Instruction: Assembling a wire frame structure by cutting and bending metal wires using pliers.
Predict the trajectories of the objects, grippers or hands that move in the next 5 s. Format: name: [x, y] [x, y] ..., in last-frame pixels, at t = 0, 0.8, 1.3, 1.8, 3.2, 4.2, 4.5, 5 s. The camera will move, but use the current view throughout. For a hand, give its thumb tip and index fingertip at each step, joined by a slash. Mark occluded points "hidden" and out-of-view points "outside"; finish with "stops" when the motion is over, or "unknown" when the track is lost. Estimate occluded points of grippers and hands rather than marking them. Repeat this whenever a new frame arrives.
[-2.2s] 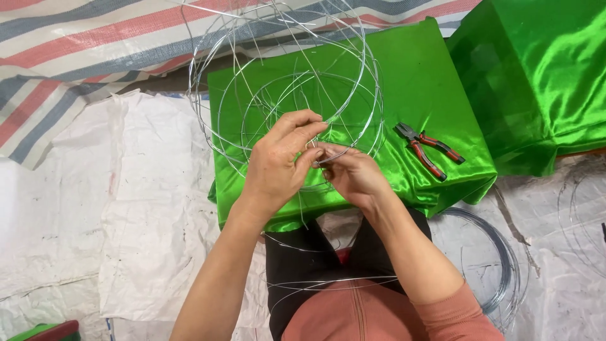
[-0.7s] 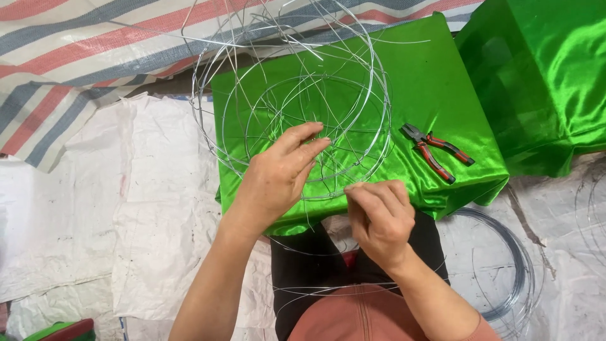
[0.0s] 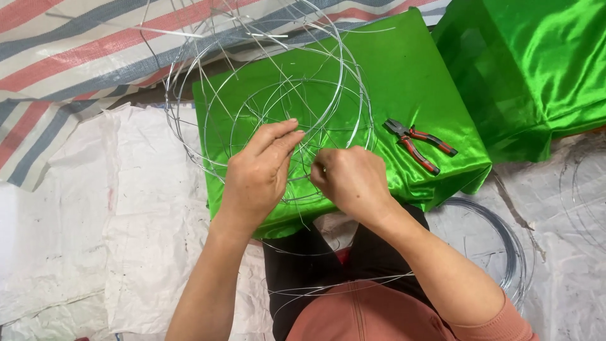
silver wire frame: [273, 106] [280, 110] [270, 116] [271, 122] [265, 122] [267, 119] [267, 119] [271, 120]
left hand: [292, 146]/[305, 136] [293, 178]/[306, 140] [302, 189]/[300, 149] [300, 188]/[294, 167] [284, 183]/[286, 131] [298, 185]/[296, 155] [297, 185]/[295, 157] [299, 178]/[292, 159]
right hand: [322, 169]/[328, 176] [345, 202]/[349, 209] [340, 207]/[346, 210] [341, 210]/[343, 209] [285, 193]/[299, 147] [297, 177]/[304, 169] [312, 175]/[313, 164] [319, 195]/[313, 188]

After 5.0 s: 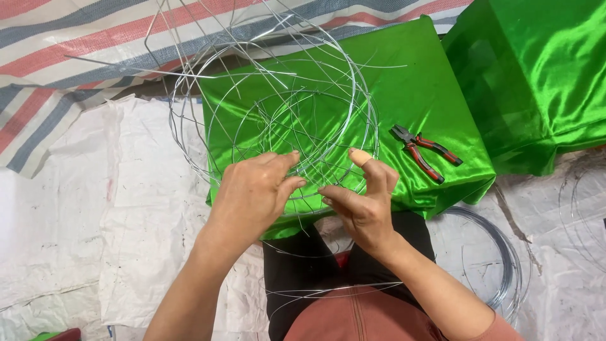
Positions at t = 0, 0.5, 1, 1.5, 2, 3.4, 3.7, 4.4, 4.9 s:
silver wire frame: [279, 117] [276, 116] [277, 119] [274, 121] [277, 120] [275, 113] [267, 111] stops
red and black pliers: [419, 148] [419, 148] [419, 148] [419, 148] [419, 148] [418, 152] [435, 152] [306, 227] [301, 226]
left hand: [305, 177]/[299, 158] [305, 181]/[309, 156] [304, 184]/[304, 165] [303, 177]/[306, 162] [303, 180]/[306, 175] [298, 167]/[302, 176] [295, 169]/[299, 162] [301, 170]/[301, 167] [299, 169]/[295, 170]
right hand: [323, 195]/[318, 188] [330, 209]/[324, 209] [356, 215]/[348, 218] [325, 252]/[313, 246] [288, 215]/[283, 233] [422, 172]/[430, 164] [447, 168]/[449, 160] [324, 285]/[326, 269] [332, 282]/[295, 255]

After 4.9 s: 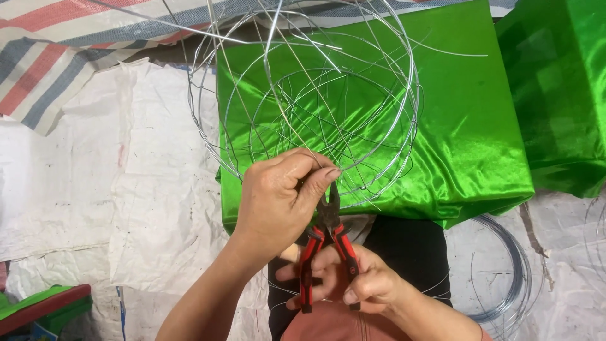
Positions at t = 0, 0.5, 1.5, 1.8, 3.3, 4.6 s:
silver wire frame: [307, 99] [305, 102] [305, 106] [306, 106] [307, 113] [304, 112]
red and black pliers: [329, 239] [344, 247] [337, 251] [345, 251] [482, 144] [465, 175]
left hand: [334, 174]/[329, 175] [331, 177]/[325, 181] [331, 175]/[330, 175] [329, 174]/[325, 178] [299, 189]/[298, 171] [298, 53]/[351, 30]
right hand: [353, 300]/[316, 267] [379, 301]/[348, 271] [362, 304]/[339, 276] [375, 298]/[350, 274] [472, 179]/[474, 155] [335, 168]/[335, 165]

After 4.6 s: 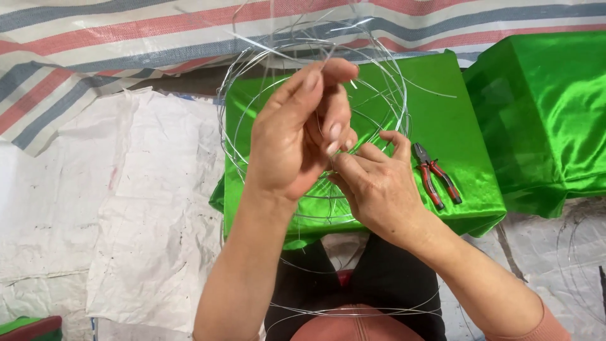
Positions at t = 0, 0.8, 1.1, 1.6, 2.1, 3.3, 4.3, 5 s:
silver wire frame: [312, 123] [313, 132] [314, 132] [308, 129] [304, 133] [313, 113] [319, 111] [321, 109]
left hand: [316, 77]/[352, 64] [274, 144]/[289, 134] [296, 99]/[305, 90] [240, 188]/[226, 162] [240, 182]/[226, 156] [236, 99]/[231, 75] [335, 180]/[332, 166] [332, 159]/[334, 140]
right hand: [333, 172]/[334, 168] [327, 189]/[319, 180] [326, 185]/[319, 173] [413, 116]/[410, 88] [378, 74]/[368, 61] [409, 79]/[408, 37] [388, 135]/[401, 96] [394, 151]/[389, 129]

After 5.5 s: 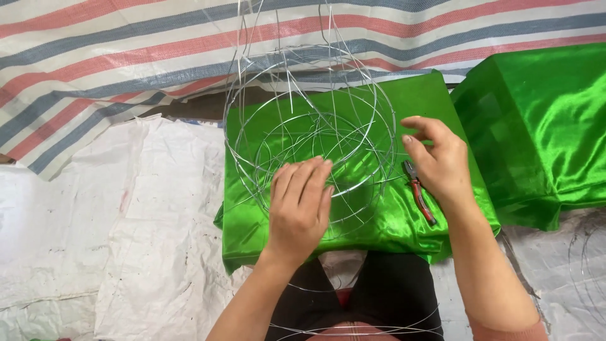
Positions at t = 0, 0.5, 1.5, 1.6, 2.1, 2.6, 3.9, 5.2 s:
silver wire frame: [311, 134] [301, 132] [307, 119] [314, 117] [321, 145] [322, 139] [312, 138] [320, 134]
left hand: [335, 184]/[333, 162] [303, 159]/[301, 157] [256, 170]/[222, 140] [250, 164]/[224, 129] [257, 161]/[219, 138] [348, 203]/[338, 177] [343, 178]/[349, 156] [305, 119]/[320, 69]
right hand: [408, 139]/[405, 124] [386, 151]/[386, 133] [402, 106]/[396, 104] [407, 125]/[405, 119] [402, 175]/[407, 160] [398, 189]/[399, 163] [311, 95]/[315, 89] [349, 83]/[336, 85]

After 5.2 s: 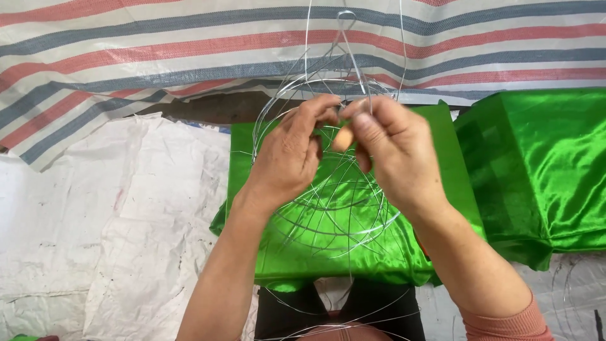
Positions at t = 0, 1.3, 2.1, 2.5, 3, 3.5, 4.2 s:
silver wire frame: [327, 161] [345, 159] [334, 160] [338, 159] [335, 156] [336, 153] [344, 152]
left hand: [312, 142]/[332, 97] [350, 172]/[354, 156] [327, 146]/[333, 136] [329, 152]/[339, 136] [341, 162]/[343, 150] [337, 156]/[336, 147] [350, 160]/[348, 143]
right hand: [360, 115]/[347, 115] [372, 123]/[367, 109] [353, 101]/[356, 113] [338, 117]/[338, 123] [397, 169]/[395, 162] [372, 183]/[373, 200] [385, 190]/[392, 210]

